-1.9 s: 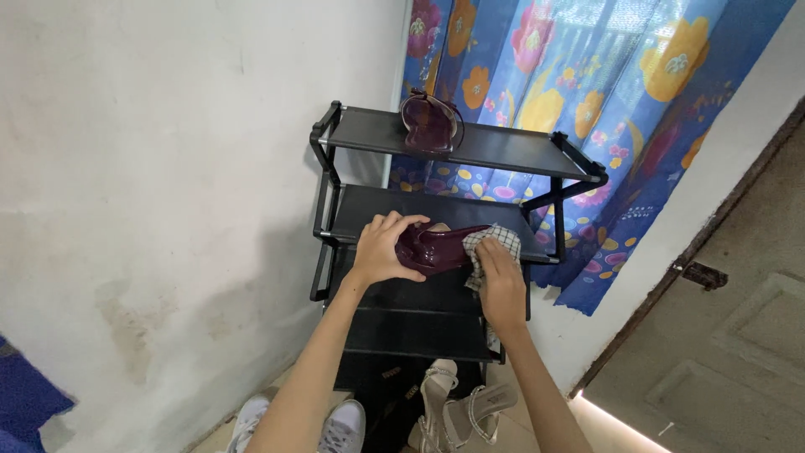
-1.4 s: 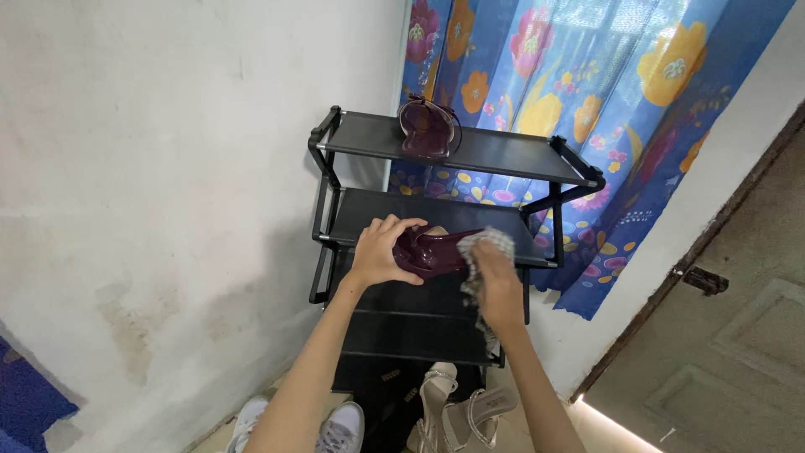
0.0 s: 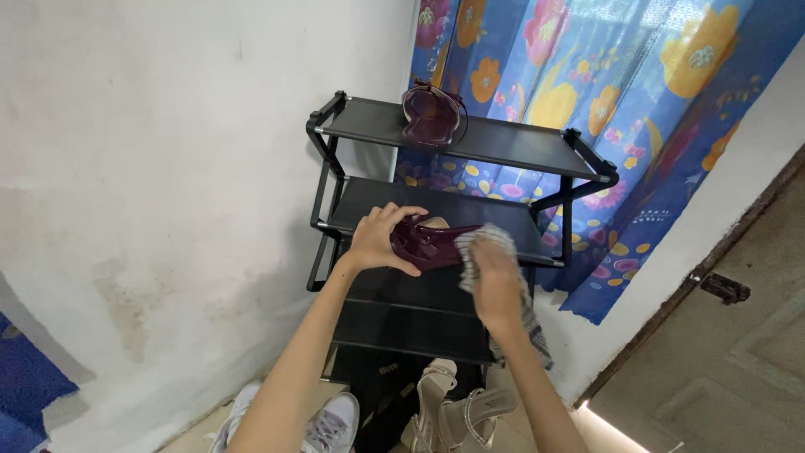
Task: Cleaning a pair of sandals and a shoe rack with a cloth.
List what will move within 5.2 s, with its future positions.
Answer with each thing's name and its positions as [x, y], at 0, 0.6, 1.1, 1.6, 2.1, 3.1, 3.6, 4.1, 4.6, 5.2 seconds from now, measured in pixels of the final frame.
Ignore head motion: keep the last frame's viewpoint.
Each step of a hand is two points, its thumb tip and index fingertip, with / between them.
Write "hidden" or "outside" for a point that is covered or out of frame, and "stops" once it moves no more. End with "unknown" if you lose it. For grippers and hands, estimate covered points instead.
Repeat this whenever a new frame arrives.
checkered cloth: [491, 252] [484, 251] [491, 254] [488, 250] [495, 249] [479, 254] [475, 255] [498, 247] [476, 252] [475, 259]
right hand: [489, 273]/[473, 244] [469, 260]/[455, 238] [457, 256]/[453, 228] [479, 266]/[467, 235] [480, 263]/[473, 237] [465, 269]/[453, 244] [460, 273]/[446, 244] [498, 271]/[489, 238] [459, 271]/[445, 242] [472, 266]/[461, 237]

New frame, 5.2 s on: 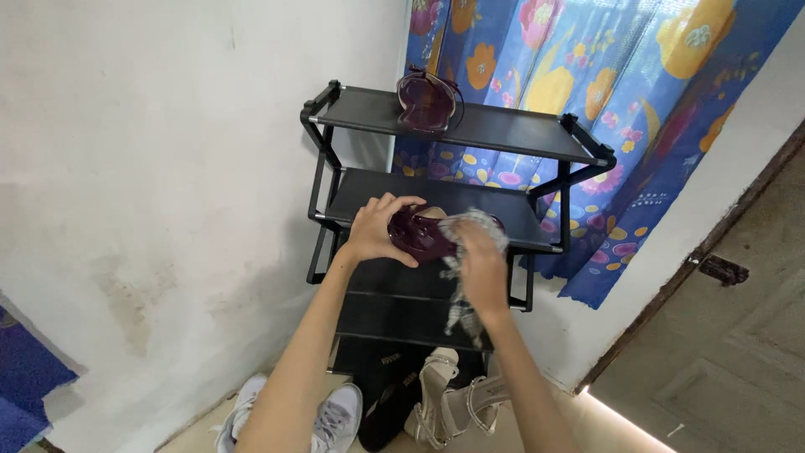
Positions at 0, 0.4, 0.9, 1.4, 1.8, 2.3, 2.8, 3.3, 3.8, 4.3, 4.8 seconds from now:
checkered cloth: [475, 245] [464, 244] [487, 246] [484, 242] [497, 241] [492, 242] [501, 237] [506, 237] [467, 238] [460, 244] [459, 241]
right hand: [472, 253]/[461, 224] [454, 252]/[435, 225] [457, 258]/[443, 228] [461, 260]/[448, 234] [487, 269]/[474, 238] [490, 263]/[475, 236] [487, 257]/[479, 224] [497, 252]/[489, 222] [458, 257]/[442, 229] [457, 259]/[446, 232] [461, 252]/[461, 220]

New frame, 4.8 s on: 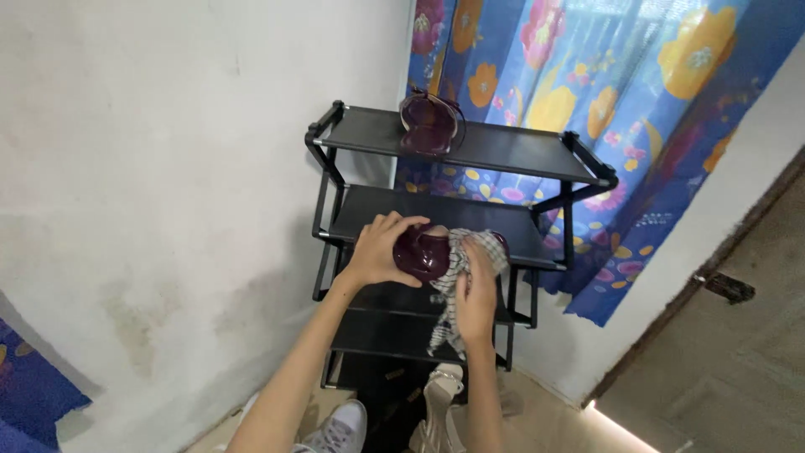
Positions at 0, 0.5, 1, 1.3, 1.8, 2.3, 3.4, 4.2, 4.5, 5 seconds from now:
glossy maroon sandal: [435, 254] [437, 243] [435, 242] [431, 243] [432, 244] [437, 245] [439, 264] [434, 247] [431, 247] [377, 202]
checkered cloth: [463, 262] [475, 260] [461, 261] [474, 260] [487, 261] [489, 263] [508, 297] [460, 325] [449, 337] [514, 339]
left hand: [418, 290]/[426, 221] [428, 268]/[419, 205] [431, 265]/[413, 216] [431, 266]/[412, 218] [431, 265]/[414, 219] [432, 265]/[414, 219] [412, 282]/[427, 239] [417, 249]/[424, 189] [413, 259]/[413, 180] [362, 139]/[365, 120]
right hand: [464, 272]/[465, 240] [483, 269]/[485, 238] [469, 274]/[462, 243] [459, 277]/[449, 245] [466, 278]/[454, 243] [464, 279]/[456, 248] [536, 267]/[523, 244] [468, 262]/[461, 256] [465, 263]/[454, 258] [525, 258]/[510, 253]

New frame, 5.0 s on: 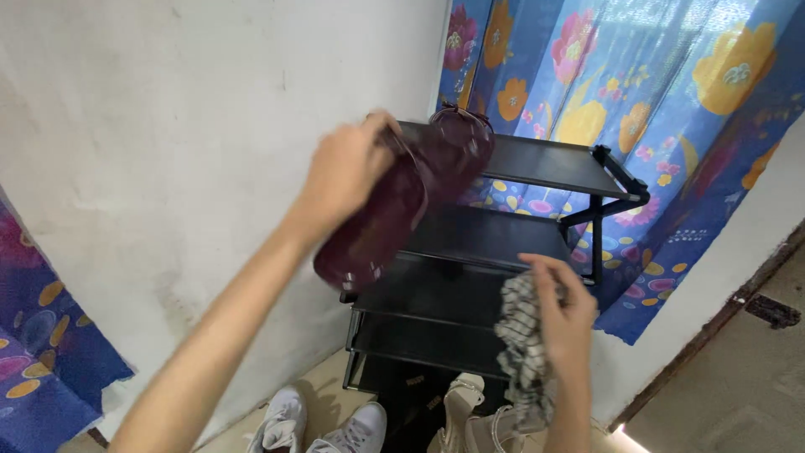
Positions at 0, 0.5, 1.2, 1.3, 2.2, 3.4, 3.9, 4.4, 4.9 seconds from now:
glossy maroon sandal: [400, 204] [361, 108] [397, 138] [399, 139] [388, 126] [400, 137] stops
checkered cloth: [525, 342] [550, 346] [548, 339] [547, 338] [541, 334] [534, 376] [514, 376] [514, 371] [510, 378]
beige strappy heeled sandal: [459, 413] [459, 413] [459, 413] [459, 413] [459, 413] [459, 413] [459, 413] [450, 426] [466, 359]
left hand: [390, 146]/[393, 129] [334, 61]/[326, 52] [385, 96]/[347, 65] [392, 86]/[355, 51] [429, 123]/[420, 104] [390, 384]/[393, 372] outside [456, 408]/[439, 405] [451, 304]/[430, 315]
right hand: [539, 265]/[525, 260] [576, 273]/[561, 266] [565, 276]/[553, 272] [563, 275]/[550, 273] [561, 274]/[548, 271] [541, 334]/[565, 311] [521, 334]/[540, 305] [524, 332]/[529, 309] [516, 340]/[505, 313]

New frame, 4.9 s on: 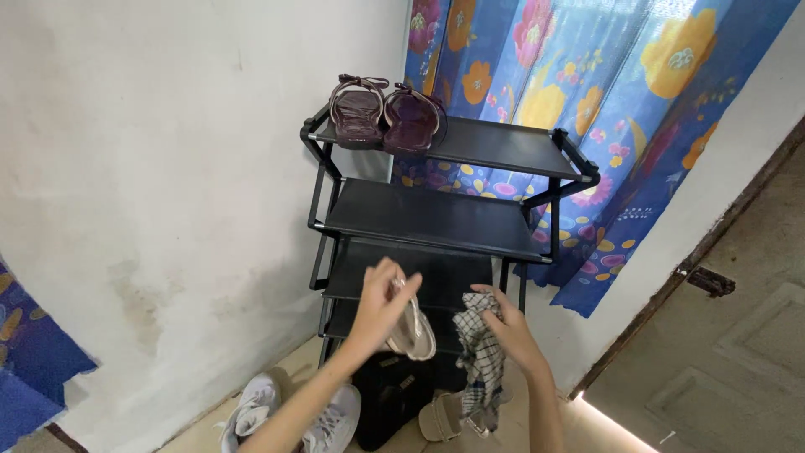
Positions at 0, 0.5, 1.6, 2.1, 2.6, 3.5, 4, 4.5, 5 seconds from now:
checkered cloth: [479, 349] [437, 355] [493, 314] [490, 312] [453, 313] [455, 303] [459, 309] [497, 280] [515, 283]
beige strappy heeled sandal: [410, 325] [413, 283] [449, 227] [449, 225] [454, 227] [452, 234] [456, 220] [446, 231] [442, 235]
left hand: [419, 281]/[399, 293] [428, 202]/[403, 222] [424, 169]/[411, 194] [411, 218]/[392, 221] [429, 283]/[400, 227] [414, 265]/[418, 216] [426, 246]/[437, 190] [429, 246]/[441, 197] [425, 244]/[437, 202]
right hand: [484, 312]/[474, 287] [401, 323]/[411, 287] [451, 261]/[454, 233] [450, 261]/[451, 232] [447, 257]/[452, 237] [440, 272]/[456, 263] [493, 253]/[508, 244] [528, 254]/[538, 244] [569, 265]/[561, 255]

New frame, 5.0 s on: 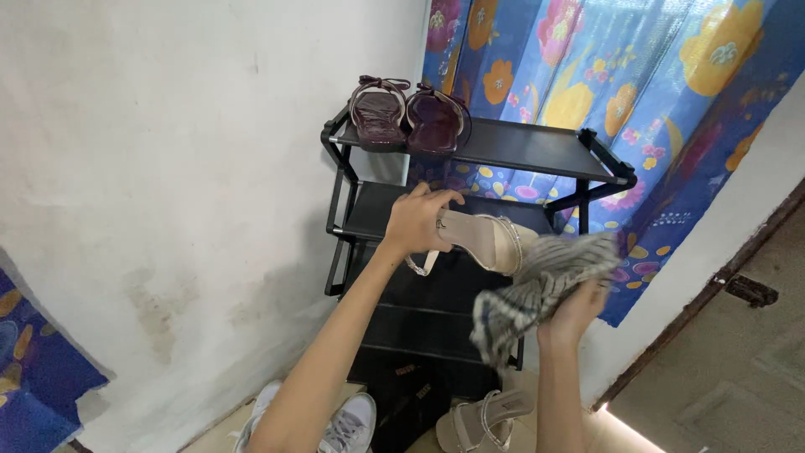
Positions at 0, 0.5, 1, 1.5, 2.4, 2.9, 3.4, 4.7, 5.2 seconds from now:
checkered cloth: [538, 287] [486, 262] [486, 255] [472, 255] [462, 258] [475, 254] [479, 257] [470, 260] [469, 256]
left hand: [446, 246]/[458, 204] [439, 231]/[458, 198] [451, 242]/[459, 198] [439, 236]/[456, 197] [447, 227]/[455, 197] [440, 226]/[455, 200] [441, 232]/[456, 200] [434, 243]/[443, 194] [437, 245]/[442, 195]
right hand: [595, 269]/[586, 258] [460, 274]/[471, 242] [471, 267]/[467, 237] [474, 261]/[468, 231] [455, 254]/[448, 228] [455, 250]/[444, 219] [461, 257]/[449, 224] [464, 252]/[454, 222] [464, 245]/[455, 224]

